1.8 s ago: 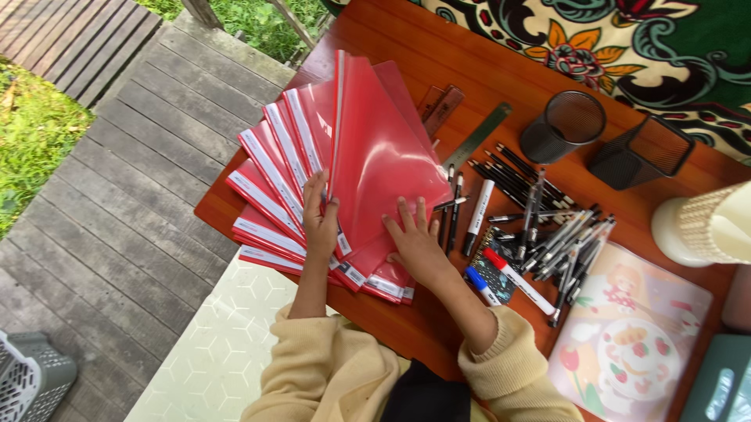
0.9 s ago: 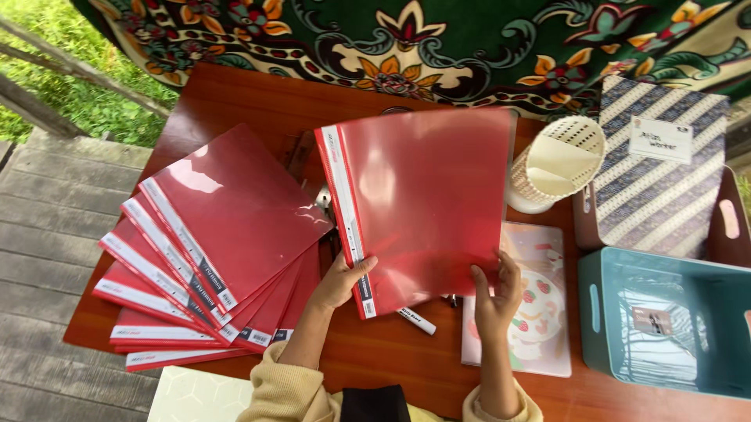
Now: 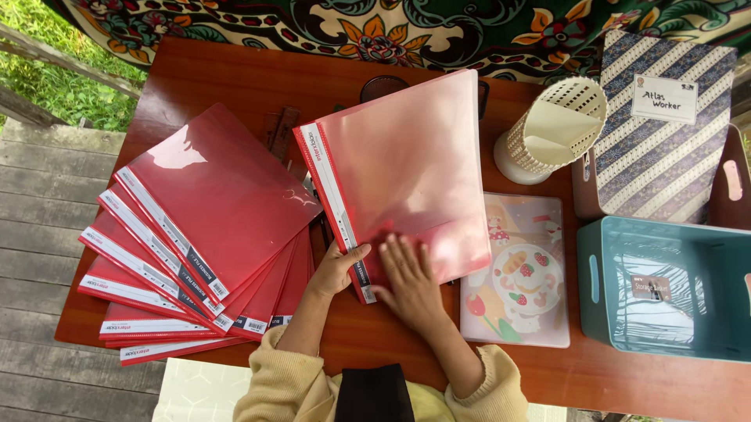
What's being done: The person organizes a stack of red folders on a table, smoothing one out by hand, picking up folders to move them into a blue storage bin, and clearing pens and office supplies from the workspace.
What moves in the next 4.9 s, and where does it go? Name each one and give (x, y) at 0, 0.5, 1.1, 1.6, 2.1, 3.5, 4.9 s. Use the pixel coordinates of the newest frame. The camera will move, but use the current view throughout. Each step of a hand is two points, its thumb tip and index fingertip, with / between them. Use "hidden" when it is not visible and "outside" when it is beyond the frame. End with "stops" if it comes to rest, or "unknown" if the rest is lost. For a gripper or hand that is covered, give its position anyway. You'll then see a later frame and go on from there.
red plastic folder: (399, 182) (415, 194) (409, 189) (396, 184) (398, 180) (406, 192) (416, 202)
left hand: (364, 247)/(362, 239) (367, 250)/(370, 234) (364, 250)/(370, 242) (365, 246)/(362, 247) (366, 244)/(368, 243) (366, 252)/(366, 251) (370, 250)/(372, 252)
right hand: (370, 287)/(385, 242) (474, 247)/(502, 227) (384, 287)/(393, 256) (419, 254)/(450, 215) (356, 307)/(362, 261) (412, 258)/(442, 220) (373, 298)/(380, 257)

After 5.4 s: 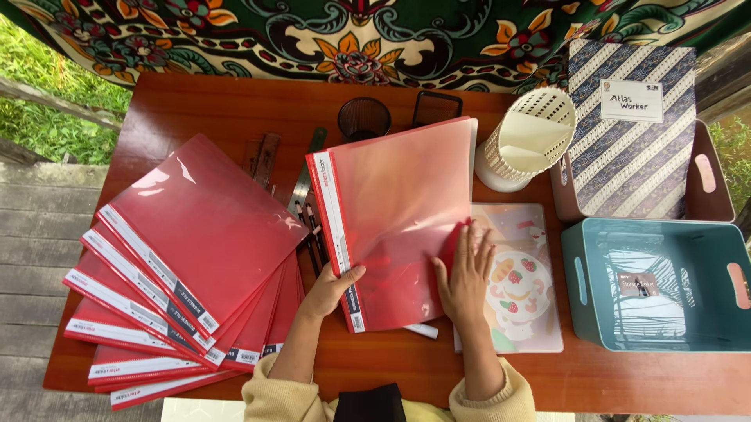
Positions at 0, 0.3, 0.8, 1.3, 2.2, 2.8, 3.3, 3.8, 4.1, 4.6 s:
left hand: (361, 268)/(357, 275) (361, 266)/(360, 269) (361, 266)/(354, 277) (357, 266)/(356, 269) (362, 264)/(360, 268) (362, 260)/(364, 254) (366, 260)/(369, 251) (367, 259)/(369, 256) (366, 259)/(367, 256) (367, 258)/(363, 263)
right hand: (435, 257)/(467, 224) (383, 296)/(399, 253) (429, 258)/(459, 223) (361, 310)/(369, 261) (378, 296)/(389, 251) (385, 289)/(397, 247) (406, 266)/(422, 232) (428, 258)/(455, 229) (388, 295)/(397, 251) (399, 273)/(415, 235)

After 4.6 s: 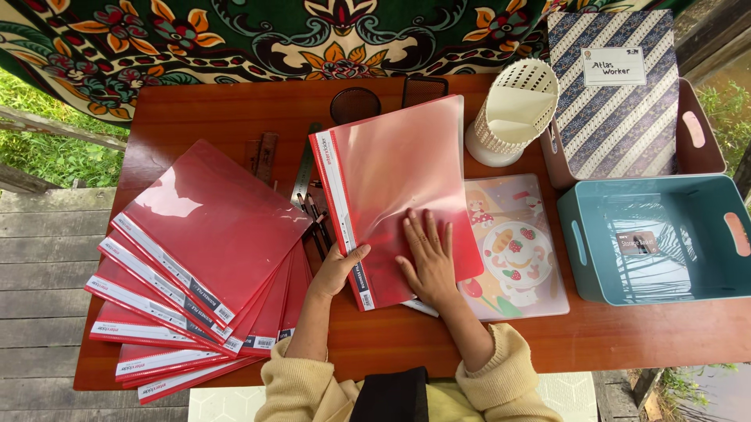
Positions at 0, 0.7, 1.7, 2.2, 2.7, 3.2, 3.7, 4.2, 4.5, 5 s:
red plastic folder: (399, 199) (398, 201) (394, 204) (395, 206) (406, 210) (407, 220) (405, 216) (419, 231) (416, 235) (393, 204)
left hand: (366, 247)/(363, 252) (363, 247)/(366, 242) (364, 251)/(367, 238) (370, 256)/(371, 257) (363, 263)/(361, 242) (374, 259)/(369, 264) (374, 258)/(368, 264) (377, 265)/(370, 273) (372, 265)/(373, 272) (360, 257)/(360, 241)
right hand: (396, 256)/(408, 218) (390, 272)/(398, 230) (379, 287)/(382, 242) (432, 239)/(458, 202) (323, 239)/(336, 180) (410, 178)/(449, 132) (400, 188)/(448, 137) (396, 194)/(429, 139) (444, 169)/(490, 124) (375, 222)/(415, 158)

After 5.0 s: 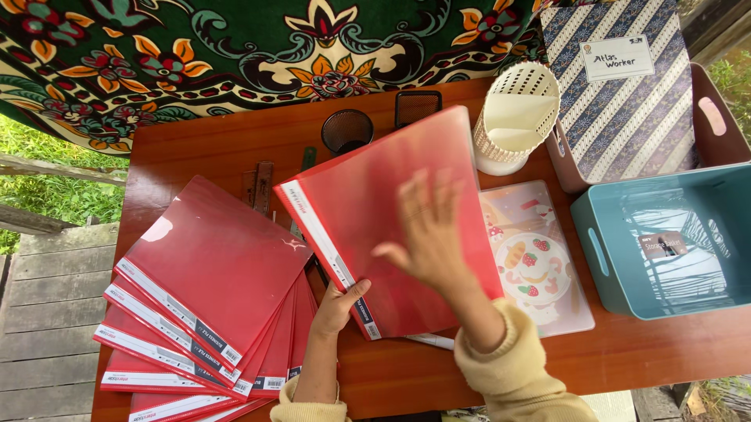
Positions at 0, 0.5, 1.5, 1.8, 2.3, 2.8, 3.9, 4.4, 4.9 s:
red plastic folder: (393, 225) (397, 226) (369, 210) (338, 200) (306, 197) (327, 199) (301, 192) (313, 196) (323, 194)
white marker with blue cap: (429, 340) (429, 340) (429, 340) (429, 340) (429, 340) (429, 340) (384, 391) hidden hidden
left hand: (364, 283)/(362, 266) (371, 282)/(369, 284) (348, 275)/(348, 260) (334, 268)/(329, 265) (321, 271)/(317, 260) (331, 272)/(328, 279) (312, 267)/(308, 259) (319, 273)/(315, 262) (323, 272)/(317, 265)
right hand: (373, 251)/(408, 183) (376, 237)/(387, 183) (459, 231)/(459, 235) (461, 270)/(456, 264) (398, 312)/(404, 318) (400, 298)/(399, 308) (392, 402)/(373, 379) (432, 264)/(428, 257) (438, 269)/(430, 259)

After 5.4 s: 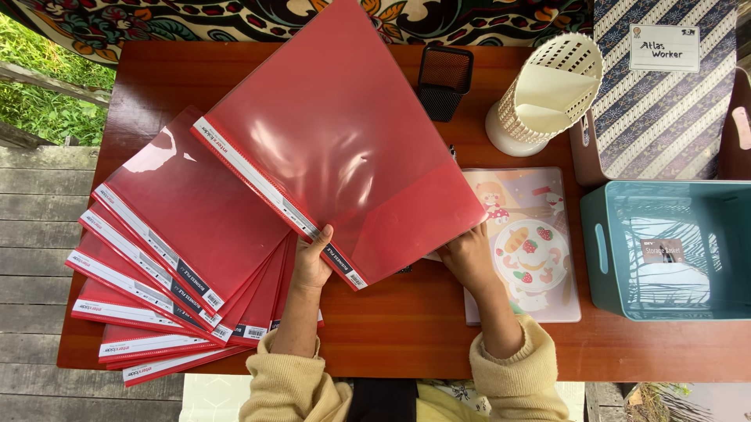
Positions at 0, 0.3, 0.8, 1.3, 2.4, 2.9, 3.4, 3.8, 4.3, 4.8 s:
red plastic folder: (340, 143) (333, 141) (344, 149) (412, 130) (307, 201) (323, 204) (343, 222) (377, 199) (386, 186) (390, 197)
left hand: (329, 226)/(324, 227) (321, 225)/(314, 226) (331, 233)/(324, 243) (320, 238)/(320, 189) (276, 235)/(309, 187) (289, 256)/(318, 217) (299, 270)/(335, 218) (312, 256)/(345, 225) (334, 250)/(347, 221) (331, 262)/(350, 228)
right hand: (433, 244)/(434, 223) (414, 253)/(411, 235) (442, 260)/(438, 236) (485, 222)/(486, 206) (368, 295)/(338, 282) (421, 271)/(415, 256) (438, 250)/(426, 227) (445, 235)/(461, 212) (450, 228)/(470, 211) (452, 238)/(466, 222)

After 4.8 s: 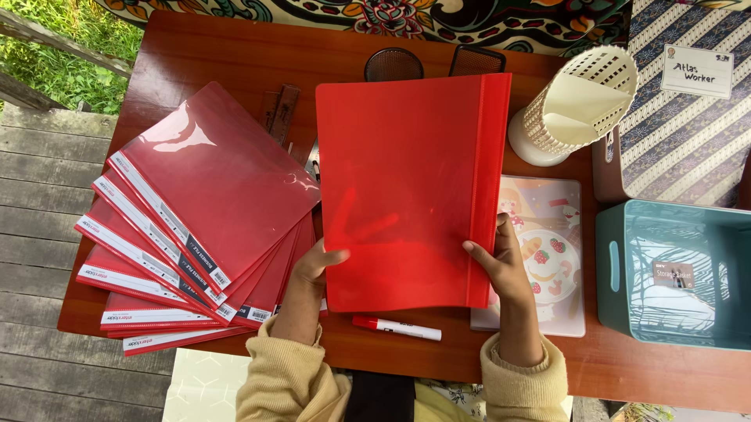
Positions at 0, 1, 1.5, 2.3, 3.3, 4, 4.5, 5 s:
red plastic folder: (411, 193) (339, 199) (371, 206) (445, 211) (399, 193) (415, 201) (417, 195) (412, 190)
left hand: (346, 253)/(366, 221) (326, 268)/(337, 225) (337, 262)/(351, 236) (373, 257)/(377, 217) (355, 261)/(370, 230) (348, 239)/(361, 222) (370, 243)/(367, 237) (366, 241)/(361, 234)
right hand: (469, 241)/(485, 226) (437, 258)/(438, 236) (442, 243)/(445, 222) (504, 241)/(504, 221) (353, 284)/(360, 242) (480, 230)/(500, 224) (474, 232)/(514, 217) (373, 280)/(398, 230)

